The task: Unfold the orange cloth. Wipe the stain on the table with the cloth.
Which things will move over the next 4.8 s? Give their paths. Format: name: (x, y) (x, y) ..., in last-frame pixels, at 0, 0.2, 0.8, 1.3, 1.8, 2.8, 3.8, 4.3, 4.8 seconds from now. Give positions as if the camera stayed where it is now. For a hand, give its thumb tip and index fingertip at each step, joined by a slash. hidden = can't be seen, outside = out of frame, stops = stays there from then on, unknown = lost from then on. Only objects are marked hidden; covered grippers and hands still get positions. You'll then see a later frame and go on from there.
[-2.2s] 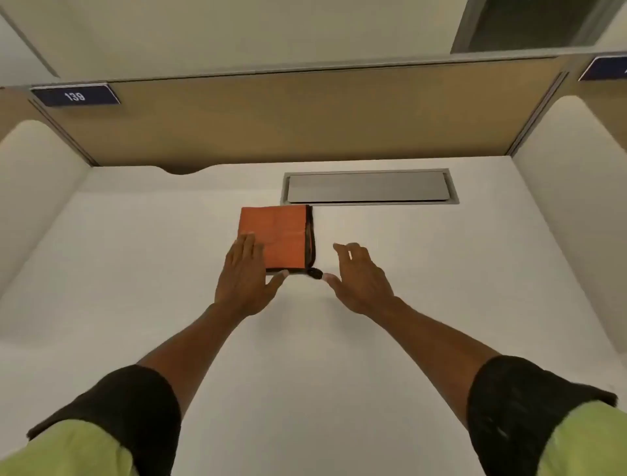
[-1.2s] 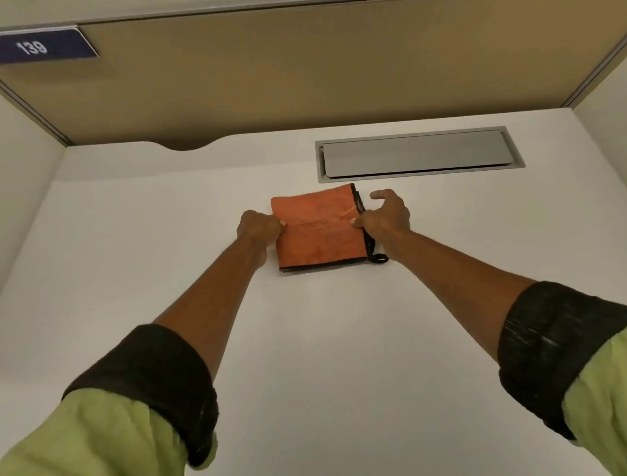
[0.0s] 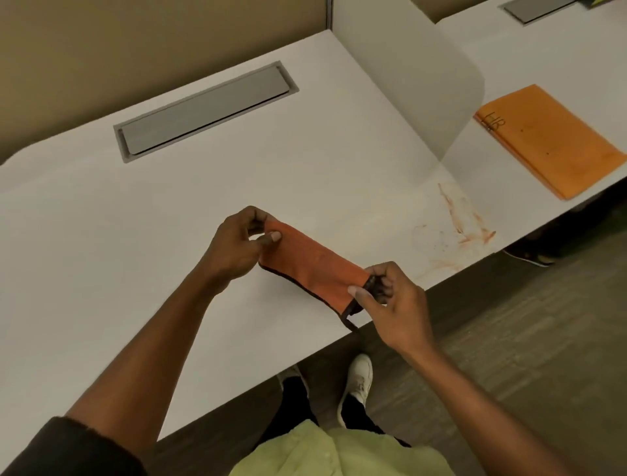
orange cloth with black trim: (313, 267) (350, 266) (371, 255) (388, 233) (407, 222) (421, 235) (426, 263) (423, 274) (439, 289)
left hand: (277, 233)/(274, 228) (319, 220)/(311, 216) (330, 262)/(319, 239) (334, 278)/(317, 248) (331, 278)/(317, 249) (332, 278)/(317, 249) (362, 267)/(339, 240) stops
right hand: (350, 291)/(364, 275) (378, 288)/(394, 269) (360, 290)/(367, 253) (372, 243)/(365, 205) (392, 230)/(389, 192) (410, 246)/(400, 210) (414, 273)/(400, 238) (415, 290)/(396, 254) (432, 306)/(410, 274)

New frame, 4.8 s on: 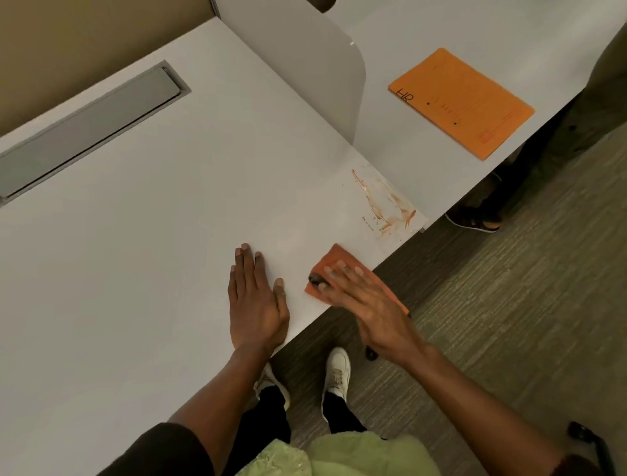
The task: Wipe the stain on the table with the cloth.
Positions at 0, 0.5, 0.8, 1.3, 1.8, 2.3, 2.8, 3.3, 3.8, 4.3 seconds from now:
orange cloth with black trim: (357, 288) (384, 280) (390, 278) (410, 276) (405, 259) (393, 253) (392, 242) (376, 230) (359, 217) (330, 234)
right hand: (360, 303)/(327, 276) (395, 295)/(356, 270) (398, 293)/(360, 268) (414, 288)/(384, 254) (399, 273)/(377, 233) (377, 267)/(371, 222) (375, 252)/(371, 207) (361, 239)/(353, 193) (349, 226)/(332, 186) (322, 240)/(294, 204)

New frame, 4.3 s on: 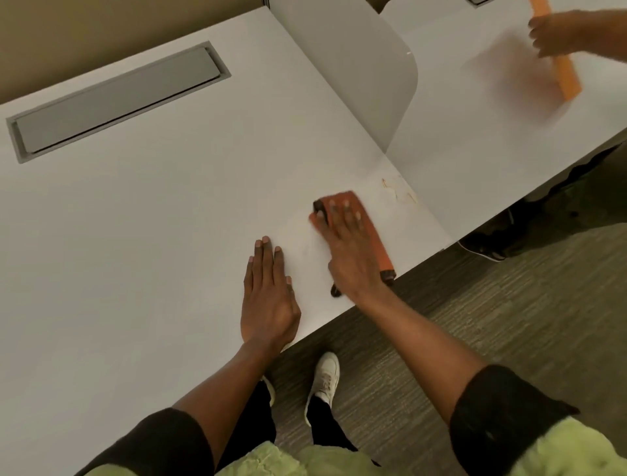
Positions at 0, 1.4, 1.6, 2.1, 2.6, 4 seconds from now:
orange cloth with black trim: (355, 239) (376, 230) (371, 261) (384, 219) (402, 207) (391, 262)
right hand: (345, 244)/(323, 205) (367, 244)/(345, 201) (367, 279)/(337, 239) (367, 212)/(377, 174) (386, 201)/(397, 165) (386, 282)/(362, 235)

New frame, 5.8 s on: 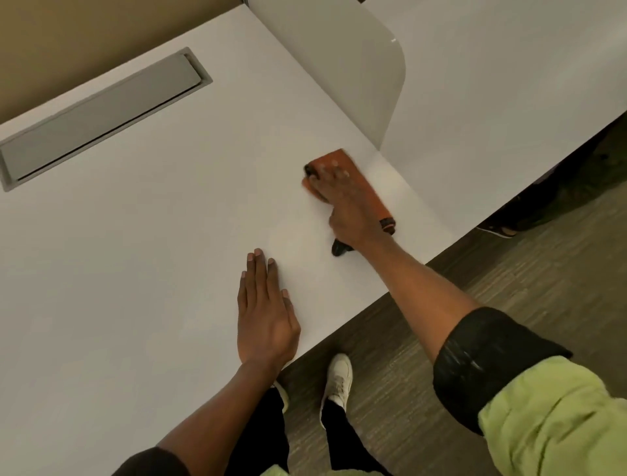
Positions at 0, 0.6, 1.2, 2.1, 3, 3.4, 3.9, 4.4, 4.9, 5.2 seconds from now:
orange cloth with black trim: (350, 194) (389, 222) (353, 243) (404, 223) (426, 252) (363, 308) (399, 285) (441, 258) (444, 265) (440, 266)
left hand: (281, 288)/(265, 256) (279, 288)/(265, 257) (279, 288)/(265, 258) (279, 289)/(266, 258) (280, 290)/(266, 258) (282, 290)/(266, 259) (282, 292)/(266, 261) (330, 278)/(310, 247) (363, 263)/(341, 240) (362, 263)/(340, 239)
right hand: (339, 213)/(314, 179) (383, 237)/(353, 200) (353, 257)/(311, 228) (394, 240)/(364, 199) (409, 265)/(418, 215) (343, 328)/(376, 291) (384, 304)/(418, 271) (428, 279)/(458, 244) (436, 281)/(464, 250) (426, 285)/(457, 250)

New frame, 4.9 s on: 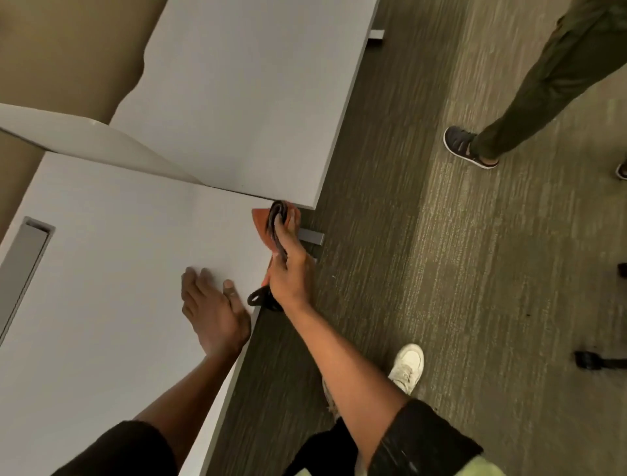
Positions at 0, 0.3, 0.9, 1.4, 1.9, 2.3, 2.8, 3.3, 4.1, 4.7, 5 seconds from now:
orange cloth with black trim: (275, 239) (273, 243) (275, 229) (269, 210) (294, 214) (344, 179) (271, 198) (241, 185) (234, 191) (237, 183) (257, 207)
left hand: (226, 284)/(205, 276) (227, 283)/(206, 276) (225, 283)/(203, 274) (222, 282)/(201, 272) (230, 233)/(202, 250) (239, 219)/(208, 238) (238, 220)/(211, 240) (235, 225)/(211, 241) (233, 227)/(210, 241) (230, 228)/(210, 241) (221, 244)/(198, 252)
right hand: (280, 256)/(280, 216) (276, 265)/(274, 221) (257, 241)/(239, 219) (260, 225)/(228, 209) (300, 239)/(261, 203) (350, 179)/(328, 156) (289, 208)/(252, 183) (233, 180)/(215, 179) (245, 191)/(214, 182) (234, 198)/(196, 195) (263, 230)/(219, 230)

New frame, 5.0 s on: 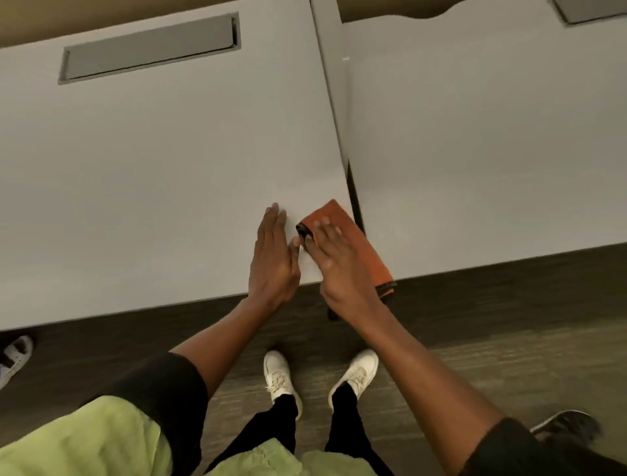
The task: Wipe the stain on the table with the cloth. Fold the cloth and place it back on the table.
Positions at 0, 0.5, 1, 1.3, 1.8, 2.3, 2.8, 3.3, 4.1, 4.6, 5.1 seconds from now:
orange cloth with black trim: (348, 250) (321, 223) (292, 259) (278, 246) (308, 265) (238, 283) (283, 228) (218, 297) (105, 315) (90, 232) (79, 178)
left hand: (296, 234)/(281, 210) (220, 273)/(195, 239) (204, 273)/(197, 240) (187, 278)/(192, 243) (186, 280)/(191, 244) (192, 285)/(189, 246) (214, 306)/(184, 252) (184, 307)/(185, 264) (100, 281)/(112, 278) (57, 224)/(42, 209) (9, 186)/outside
right hand: (329, 266)/(308, 227) (306, 228)/(293, 186) (290, 273)/(258, 235) (265, 256)/(243, 214) (303, 276)/(277, 235) (234, 297)/(193, 265) (269, 236)/(252, 199) (235, 310)/(203, 273) (88, 318)/(115, 286) (115, 211)/(114, 171) (145, 150)/(131, 124)

